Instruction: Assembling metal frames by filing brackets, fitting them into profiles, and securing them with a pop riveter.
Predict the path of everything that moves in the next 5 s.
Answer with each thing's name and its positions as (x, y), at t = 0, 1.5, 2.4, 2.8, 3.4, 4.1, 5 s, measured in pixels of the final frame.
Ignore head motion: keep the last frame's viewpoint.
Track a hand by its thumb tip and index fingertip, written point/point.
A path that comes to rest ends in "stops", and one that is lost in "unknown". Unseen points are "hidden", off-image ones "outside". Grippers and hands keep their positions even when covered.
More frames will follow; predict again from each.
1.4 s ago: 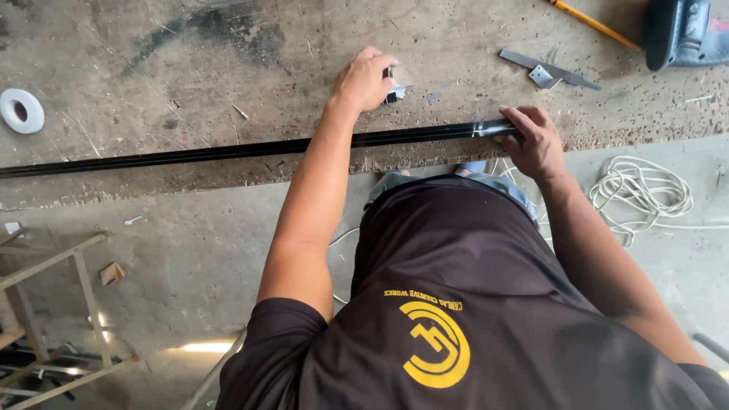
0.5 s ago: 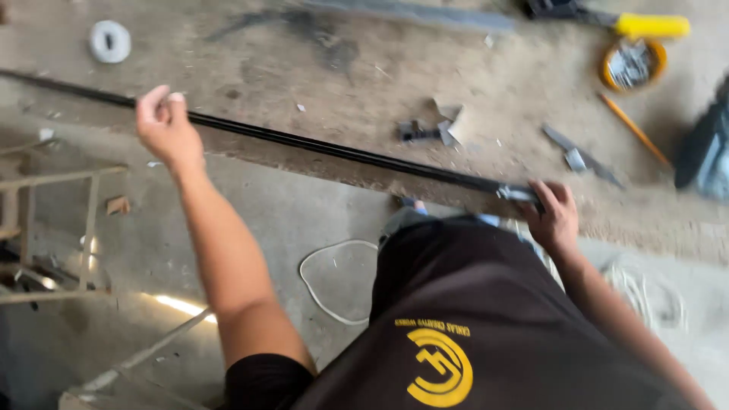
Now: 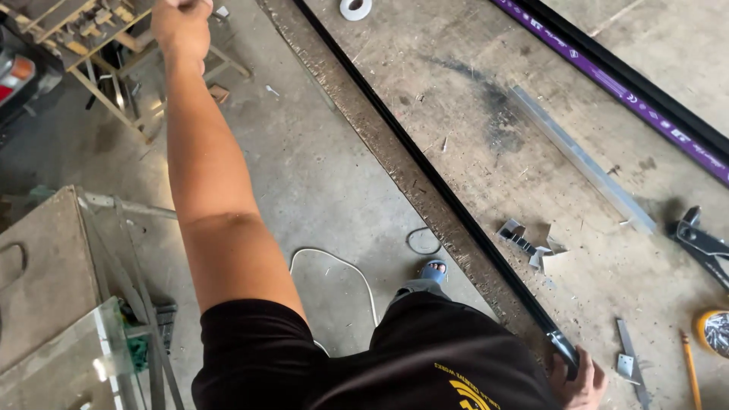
long black metal profile: (408, 145) (452, 193) (452, 193) (452, 193) (452, 193) (439, 177) (468, 193)
silver L-shaped bracket: (625, 366) (587, 339) (574, 334) (575, 336) (607, 348) (594, 274) (594, 274)
left hand: (206, 1)/(207, 2) (577, 349)/(601, 317) (574, 338)/(600, 319) (573, 338)/(600, 321) (580, 340)/(605, 316) (548, 331)/(552, 314) (566, 320)/(581, 298)
right hand: (562, 355)/(581, 348) (596, 347)/(604, 350) (589, 346)/(595, 354) (586, 345)/(592, 351) (598, 332)/(602, 338) (619, 292)/(635, 260) (576, 328)/(576, 329)

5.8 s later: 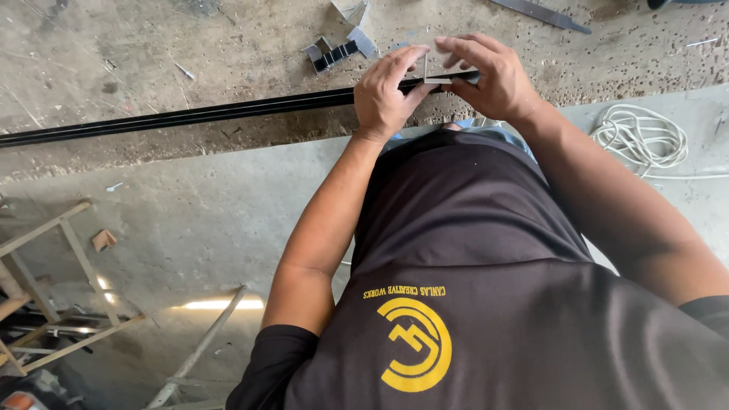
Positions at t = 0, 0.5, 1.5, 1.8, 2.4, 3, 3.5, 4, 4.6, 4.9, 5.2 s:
silver L-shaped bracket: (431, 77) (435, 78) (428, 57) (419, 55) (421, 65) (418, 48) (414, 61) (420, 72) (422, 79) (416, 79) (425, 71)
left hand: (438, 79)/(426, 48) (441, 83)/(417, 53) (421, 52)/(419, 47) (422, 74)/(418, 65) (416, 64)/(415, 59) (415, 64)/(409, 62) (418, 69)/(407, 30) (426, 78)/(417, 46) (429, 88)/(414, 68) (432, 93)/(412, 71) (435, 85)/(418, 42)
right hand: (446, 80)/(439, 41) (448, 86)/(431, 47) (420, 68)/(433, 25) (420, 89)/(431, 43) (414, 81)/(420, 52) (431, 49)/(436, 39) (427, 66)/(444, 40) (425, 68)/(432, 66) (430, 71)/(435, 71) (422, 76)/(426, 78) (428, 74)/(435, 56)

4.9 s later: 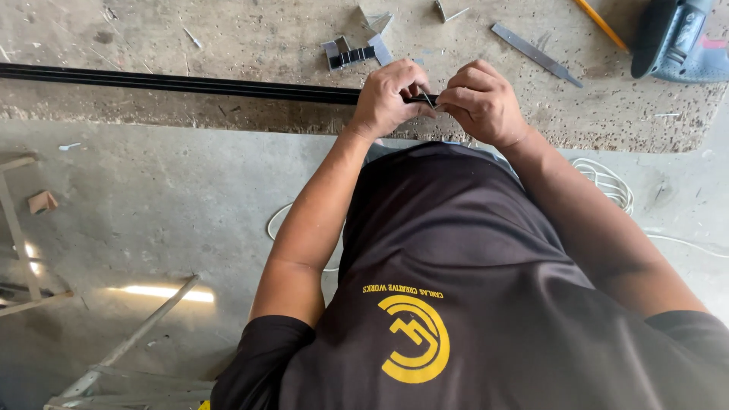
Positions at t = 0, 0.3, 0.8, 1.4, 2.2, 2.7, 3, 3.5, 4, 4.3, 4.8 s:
long black metal profile: (228, 88) (228, 88) (228, 88) (228, 88) (161, 71) (148, 72) (150, 70) (155, 75) (135, 73) (125, 74) (170, 82)
silver L-shaped bracket: (427, 99) (438, 93) (432, 80) (432, 67) (429, 29) stops
left hand: (442, 114)/(427, 91) (446, 107)/(439, 65) (433, 86)/(431, 57) (440, 90)/(433, 58) (449, 107)/(444, 67) (445, 100)/(440, 71) (446, 98)/(462, 82) (438, 101)/(432, 88) (429, 101)/(424, 95) outside outside
right hand: (436, 96)/(440, 100) (442, 96)/(452, 81) (447, 90)/(477, 65) (443, 75)/(444, 74) (453, 44)/(445, 12) (446, 75)/(439, 67) (438, 87)/(443, 52) (446, 57)/(445, 45) (451, 107)/(459, 84) (449, 110)/(458, 89) (451, 112)/(459, 93)

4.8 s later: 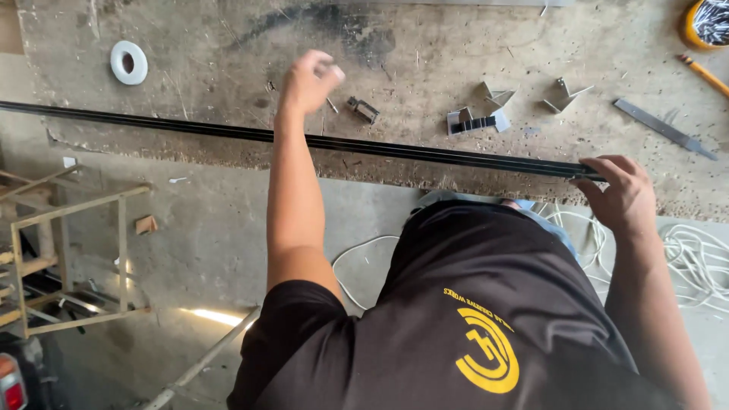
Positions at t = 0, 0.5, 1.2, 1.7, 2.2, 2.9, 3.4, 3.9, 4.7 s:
long black metal profile: (308, 141) (337, 146) (372, 145) (368, 143) (379, 136) (371, 139) stops
short black profile offcut: (363, 109) (453, 95) (594, 173) (580, 172) (580, 166) (596, 169) (588, 171) stops
left hand: (340, 73)/(329, 61) (457, 108)/(453, 89) (590, 179)/(615, 155) (576, 184)/(598, 158) (568, 163)/(582, 158) (578, 178)/(595, 161) (581, 176)/(593, 164) (580, 176)/(589, 167) (589, 182)/(600, 162)
right hand: (572, 180)/(582, 162) (572, 186)/(604, 154) (626, 186)/(634, 166) (626, 183)/(647, 170) (638, 164)/(635, 171) (628, 183)/(654, 178) (617, 184)/(646, 171) (613, 180)/(641, 168) (610, 179)/(629, 166)

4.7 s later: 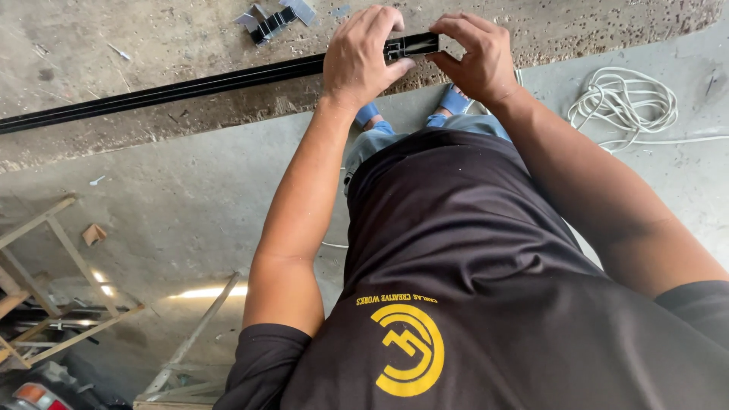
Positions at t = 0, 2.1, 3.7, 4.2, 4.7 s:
long black metal profile: (216, 83) (232, 87) (216, 82) stops
orange pencil: hidden hidden (501, 22) (466, 19) (438, 17)
left hand: (410, 60)/(396, 33) (416, 55)/(414, 36) (414, 47)/(411, 30) unknown

